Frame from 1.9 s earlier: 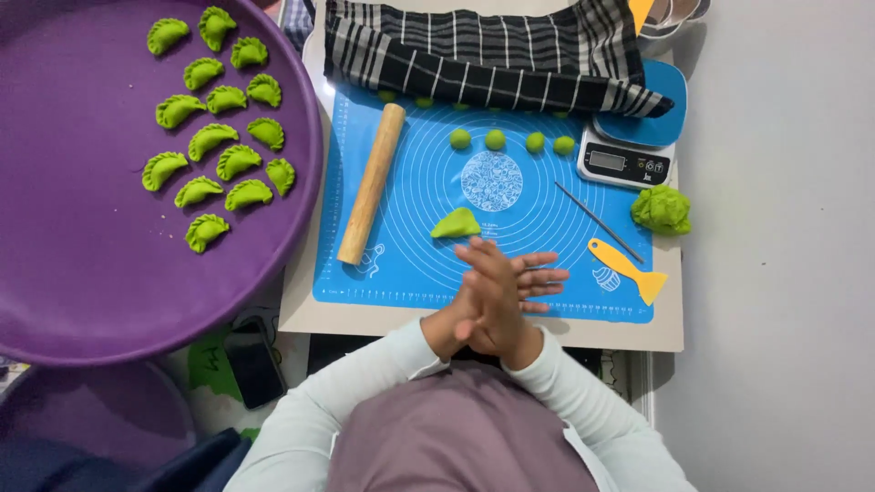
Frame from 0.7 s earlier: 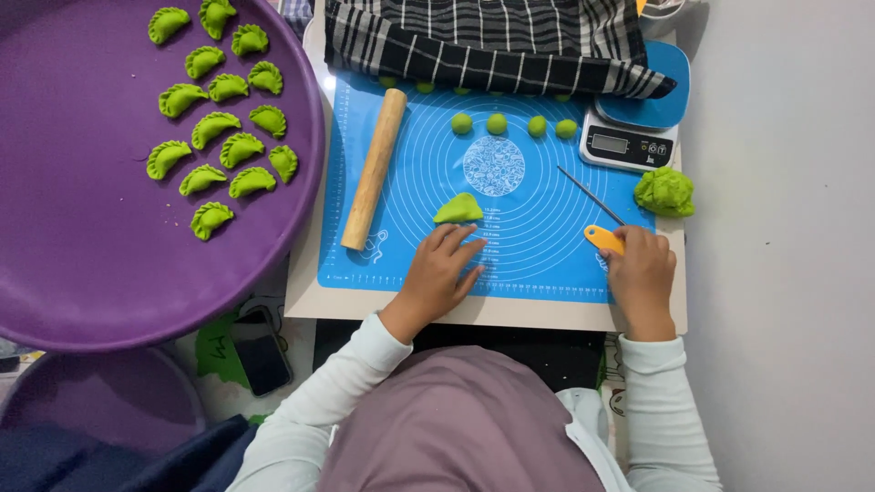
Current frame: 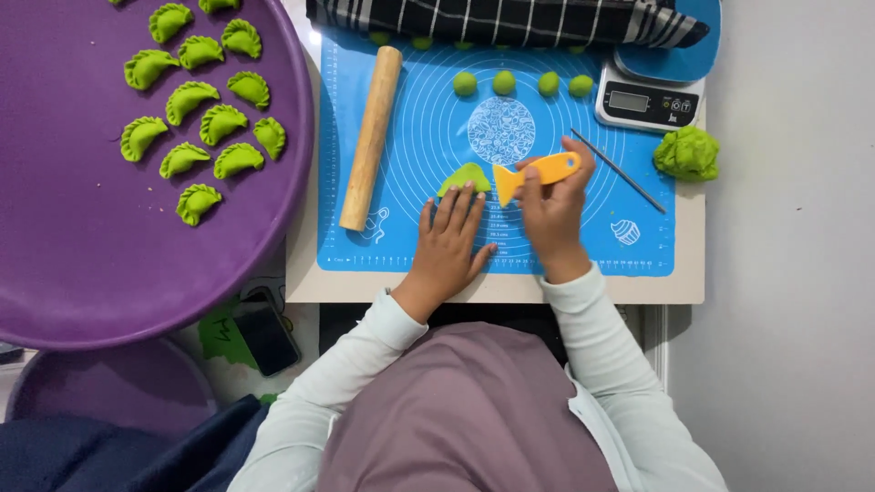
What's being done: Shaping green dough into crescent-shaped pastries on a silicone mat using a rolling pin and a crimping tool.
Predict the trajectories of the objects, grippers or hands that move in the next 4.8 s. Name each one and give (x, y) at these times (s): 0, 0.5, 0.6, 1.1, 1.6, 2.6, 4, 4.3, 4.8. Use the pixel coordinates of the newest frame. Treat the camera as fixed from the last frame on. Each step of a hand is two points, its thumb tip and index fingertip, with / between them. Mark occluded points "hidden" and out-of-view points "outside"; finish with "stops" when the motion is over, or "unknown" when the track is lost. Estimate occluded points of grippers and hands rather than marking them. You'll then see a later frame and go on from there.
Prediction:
yellow plastic scraper: (535, 174) (504, 172) (501, 171) (494, 167) (485, 148) (464, 152) (484, 121) (529, 143) (549, 167)
left hand: (494, 245)/(484, 198) (493, 246)/(482, 198) (493, 245)/(482, 198) (492, 244)/(480, 195) (493, 241)/(478, 191) (479, 251)/(458, 201) (458, 244)/(428, 194) (435, 206)/(448, 174) (437, 196)/(436, 191)
right hand: (532, 169)/(562, 142) (503, 170)/(523, 146) (500, 170)/(518, 147) (493, 164)/(504, 145) (485, 146)/(488, 132) (442, 171)/(456, 152) (467, 132)/(472, 120) (526, 163)/(540, 118) (475, 157)/(462, 154)

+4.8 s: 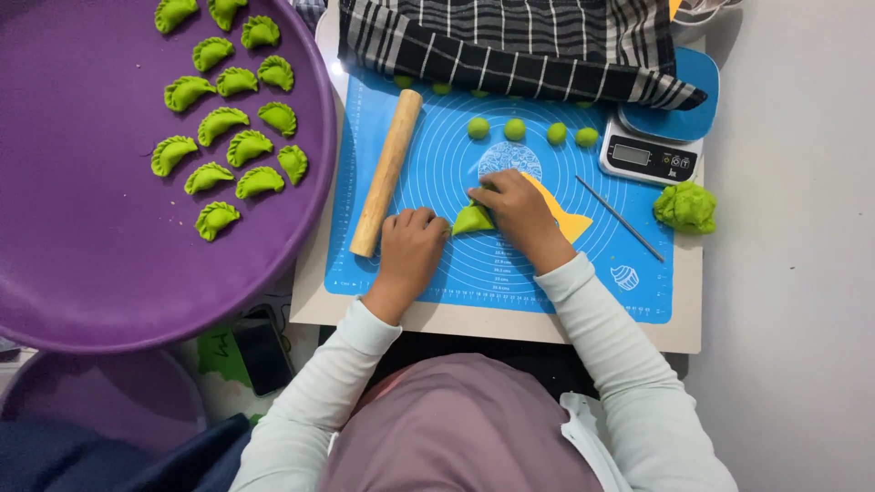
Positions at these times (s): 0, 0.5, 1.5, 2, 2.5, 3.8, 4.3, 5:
folded green dough pastry: (473, 220) (473, 220) (473, 220) (473, 220) (473, 220) (461, 227) (474, 193) (469, 192)
left hand: (444, 232)/(444, 227) (445, 232)/(446, 228) (447, 245)/(454, 228) (448, 246)/(456, 228) (448, 245)/(455, 229) (447, 242)/(455, 228) (466, 214)/(464, 184) (473, 200)/(476, 175)
right hand: (482, 197)/(471, 194) (464, 214)/(460, 214) (695, 208)/(695, 200) (667, 223)/(674, 204) (663, 209)/(672, 206) (464, 228)/(464, 219) (466, 197)/(471, 179) (486, 188)/(483, 183)

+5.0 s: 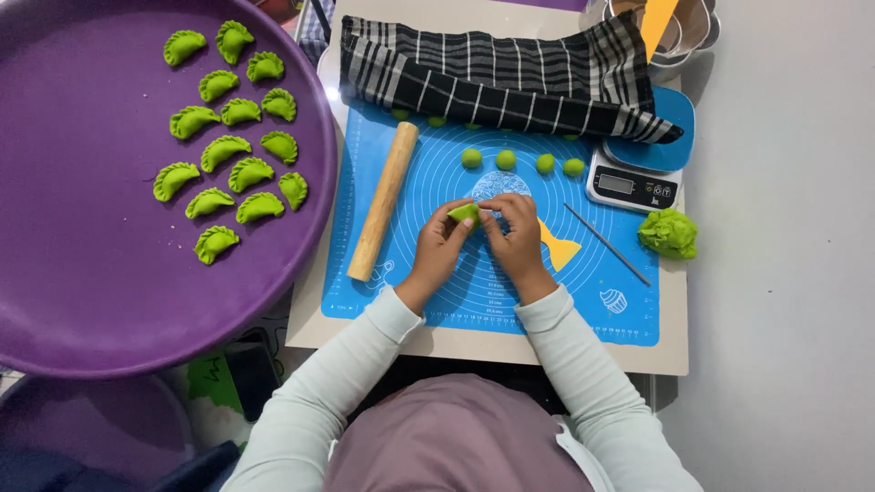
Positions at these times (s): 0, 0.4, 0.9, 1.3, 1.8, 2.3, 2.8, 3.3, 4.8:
folded green dough pastry: (465, 213) (467, 217) (469, 221) (470, 221) (472, 224) (477, 225) (481, 231) hidden (482, 233)
left hand: (469, 221)/(471, 197) (473, 226)/(472, 202) (477, 229)/(474, 203) (478, 230)/(470, 201) (482, 235)/(472, 199) (485, 232)/(484, 215) (488, 239)/(486, 218) stops
right hand: (481, 209)/(478, 205) (482, 208)/(483, 214) (477, 214)/(480, 211) (480, 213)/(486, 221) (475, 218)/(480, 218) (487, 213)/(481, 215) (479, 220)/(482, 226) (473, 225)/(476, 224) (484, 220)/(483, 224)

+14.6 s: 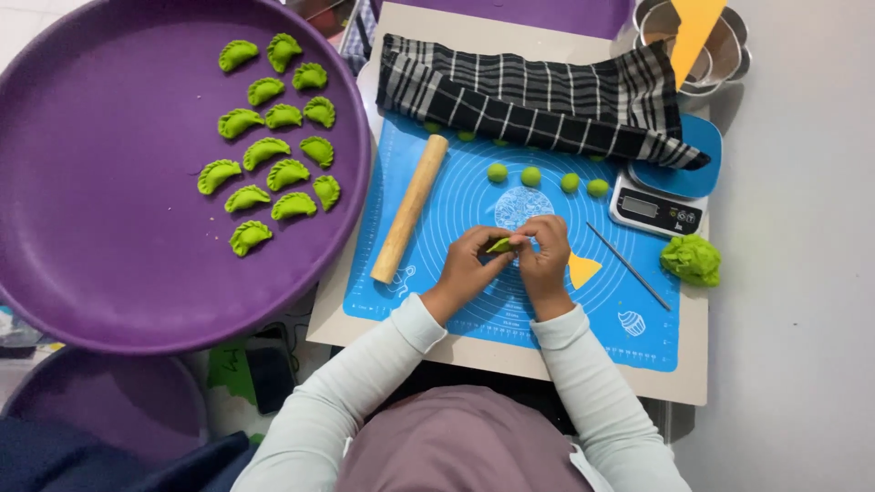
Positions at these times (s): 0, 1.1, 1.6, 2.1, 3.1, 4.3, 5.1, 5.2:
right hand: (511, 235)/(514, 239) (505, 241)/(510, 241) (495, 247)/(503, 244) (495, 244)/(501, 237) (505, 235)/(510, 237) (512, 225)/(515, 237) (521, 226)/(517, 212) (512, 225)/(513, 222)

